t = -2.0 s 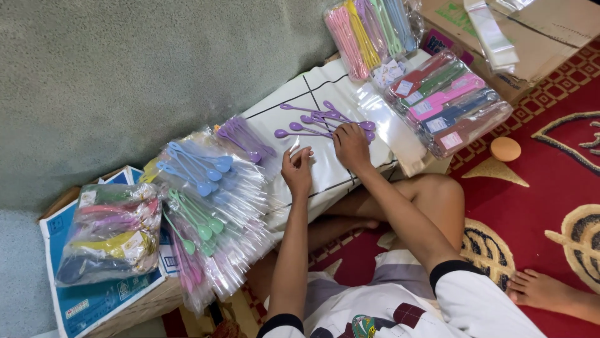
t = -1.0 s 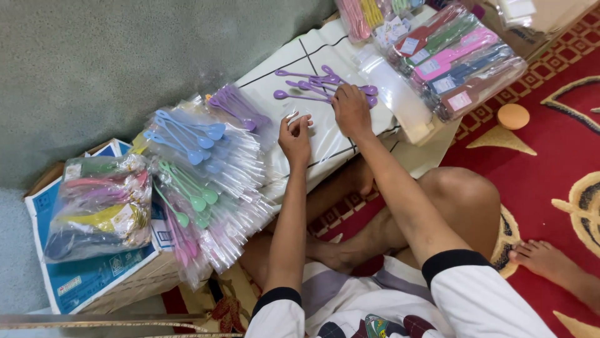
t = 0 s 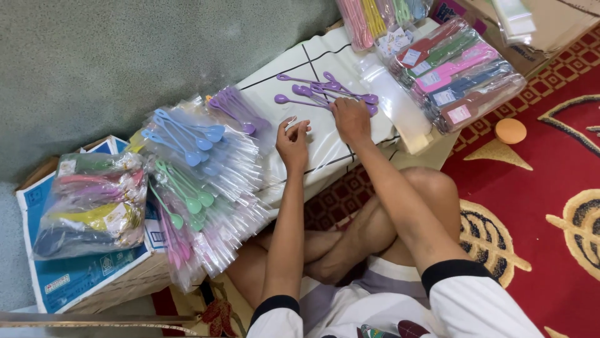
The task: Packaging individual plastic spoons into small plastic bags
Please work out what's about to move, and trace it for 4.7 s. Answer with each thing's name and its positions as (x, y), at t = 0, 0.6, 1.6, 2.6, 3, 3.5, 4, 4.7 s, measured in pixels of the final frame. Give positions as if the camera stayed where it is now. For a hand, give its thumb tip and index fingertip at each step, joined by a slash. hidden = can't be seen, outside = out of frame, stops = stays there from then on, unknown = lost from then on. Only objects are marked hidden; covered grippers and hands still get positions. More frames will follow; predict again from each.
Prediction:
purple plastic spoon: (319, 99) (329, 105) (333, 124) (329, 145) (336, 150) (335, 153) (336, 152) (338, 150)
right hand: (330, 103)/(337, 106) (335, 109)/(335, 107) (321, 123)/(324, 113) (331, 151)/(326, 145) (334, 160)/(333, 151) (336, 166)/(321, 148) (334, 162)/(323, 151) (335, 156)/(328, 149)

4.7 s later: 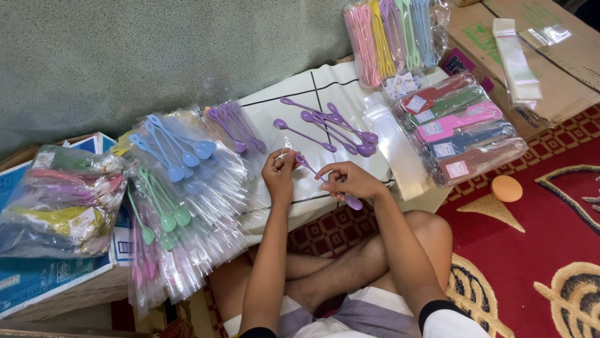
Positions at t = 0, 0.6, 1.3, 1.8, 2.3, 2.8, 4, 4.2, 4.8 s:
purple plastic spoon: (326, 182) (326, 178) (327, 179) (326, 180) (324, 179) (314, 171) (307, 137) (301, 138) (295, 136)
small clear plastic bag: (277, 143) (275, 141) (274, 138) (273, 138) (274, 139) (274, 136) (298, 118) (291, 121) (283, 120)
left hand: (292, 151)/(289, 149) (287, 152)/(285, 149) (283, 150)/(286, 149) (284, 151)/(286, 149) (296, 154)/(293, 152) (295, 153)/(293, 152) (327, 168)/(324, 165) (321, 164)/(319, 162) (319, 161)/(317, 162)
right hand: (322, 188)/(316, 180) (323, 183)/(318, 175) (323, 183)/(319, 176) (323, 186)/(319, 180) (320, 183)/(316, 176) (322, 185)/(313, 169) (321, 168)/(321, 156) (322, 165)/(322, 161) (319, 174)/(323, 153)

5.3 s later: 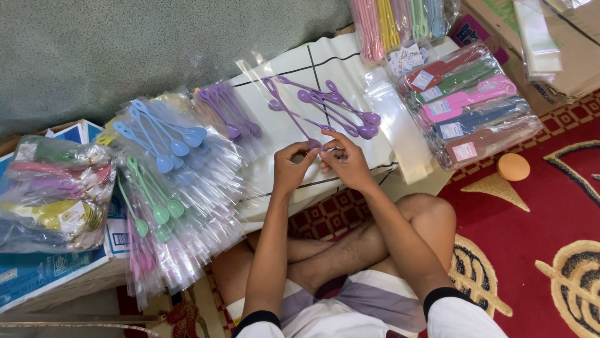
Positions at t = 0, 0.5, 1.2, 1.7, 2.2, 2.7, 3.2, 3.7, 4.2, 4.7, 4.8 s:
purple plastic spoon: (291, 115) (289, 119) (296, 124) (302, 126) (303, 129) (302, 131) (300, 121) (286, 127) stops
small clear plastic bag: (280, 103) (281, 111) (290, 118) (299, 122) (301, 125) (298, 126) (294, 114) (281, 123) stops
left hand: (318, 150)/(316, 150) (315, 145)/(314, 153) (318, 147)/(315, 155) (316, 149)/(315, 156) (308, 142)/(314, 153) (311, 145)/(318, 151) (318, 148)/(320, 150) (307, 146)/(301, 134) (307, 146)/(299, 134) (311, 148)/(303, 135) (313, 149)/(305, 136)
right hand: (322, 154)/(322, 133) (321, 152)/(320, 138) (320, 155)/(319, 138) (320, 158)/(321, 140) (318, 165)/(313, 152) (320, 161)/(315, 148) (325, 155)/(324, 135) (322, 155)/(321, 137) stops

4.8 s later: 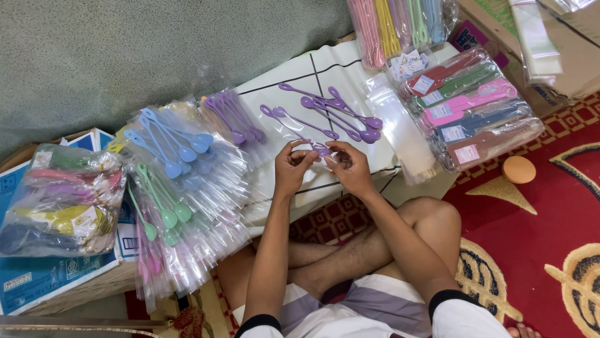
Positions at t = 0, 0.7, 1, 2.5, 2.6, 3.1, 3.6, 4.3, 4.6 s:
purple plastic spoon: (293, 131) (290, 125) (287, 125) (227, 123) stops
small clear plastic bag: (289, 128) (287, 122) (283, 122) (225, 120) stops
small clear plastic bag: hidden hidden hidden hidden hidden (385, 113) (384, 110) (291, 124) (282, 138)
left hand: (318, 154)/(310, 141) (317, 153)/(309, 142) (315, 152)/(305, 139) (308, 151)/(307, 149) (308, 151)/(306, 149) (310, 147)/(313, 145) (310, 149)/(313, 147) (307, 146)/(305, 141) (295, 142)/(292, 140)
right hand: (325, 158)/(326, 143) (324, 156)/(326, 143) (326, 164)/(325, 141) (243, 145)/(242, 133) (248, 140)/(246, 126) (394, 136)/(389, 116) (393, 110)/(391, 104) (297, 128)/(290, 116) (324, 136)/(324, 125)

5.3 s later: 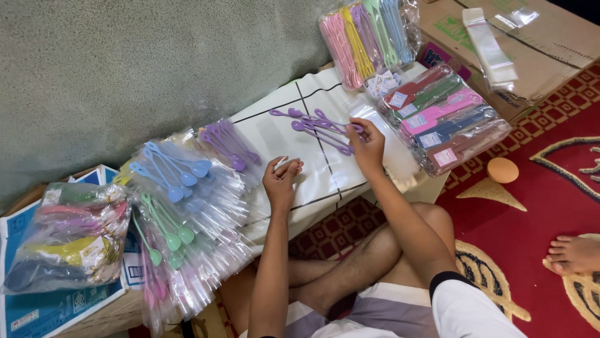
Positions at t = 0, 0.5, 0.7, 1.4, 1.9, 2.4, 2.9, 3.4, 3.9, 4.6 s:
purple plastic spoon: (354, 130) (354, 178) (355, 176) (349, 182) (355, 166) (327, 165) (333, 186) (333, 196) (335, 182) (331, 176)
small clear plastic bag: (278, 158) (294, 152) (298, 156) (297, 157) (309, 148) (289, 148) (285, 150) (283, 154) (287, 155) (291, 153)
left hand: (296, 163)/(287, 157) (318, 172)/(313, 169) (307, 169)/(307, 159) (307, 165)/(301, 159) (314, 169)/(314, 165) (296, 168)/(305, 160) (301, 167)/(295, 161) (302, 165)/(294, 164) (304, 165)/(306, 159) (305, 169)/(304, 161)
right hand: (346, 127)/(349, 121) (318, 159)/(319, 154) (322, 159)/(321, 154) (341, 137)/(327, 142) (359, 119)/(340, 105) (329, 147)/(329, 148) (320, 177)/(321, 174) (317, 190)/(320, 192) (311, 175)/(311, 172) (311, 161)/(311, 163)

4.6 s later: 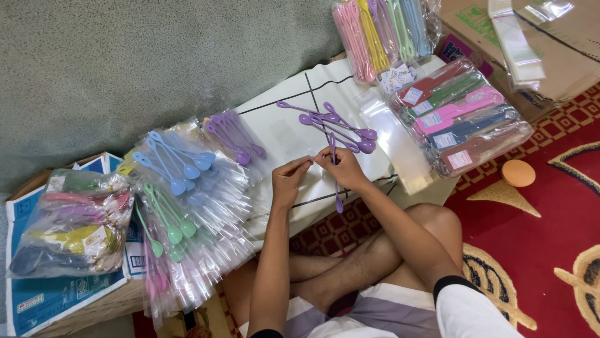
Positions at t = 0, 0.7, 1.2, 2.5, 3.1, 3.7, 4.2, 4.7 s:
purple plastic spoon: (336, 173) (337, 174) (375, 188) (339, 183) (336, 182) (335, 196) (335, 195) (330, 188)
small clear plastic bag: (295, 146) (294, 150) (293, 153) (291, 144) (289, 148) (281, 148) stops
left hand: (309, 163)/(309, 156) (313, 166)/(305, 160) (313, 164)/(311, 158) (309, 163)/(294, 150) stops
right hand: (315, 156)/(316, 158) (315, 159)/(314, 159) (346, 188)/(345, 189) (322, 160)/(321, 161) (319, 173)/(317, 168) (320, 188)/(322, 189) (318, 189)/(322, 189) (320, 188)/(318, 184)

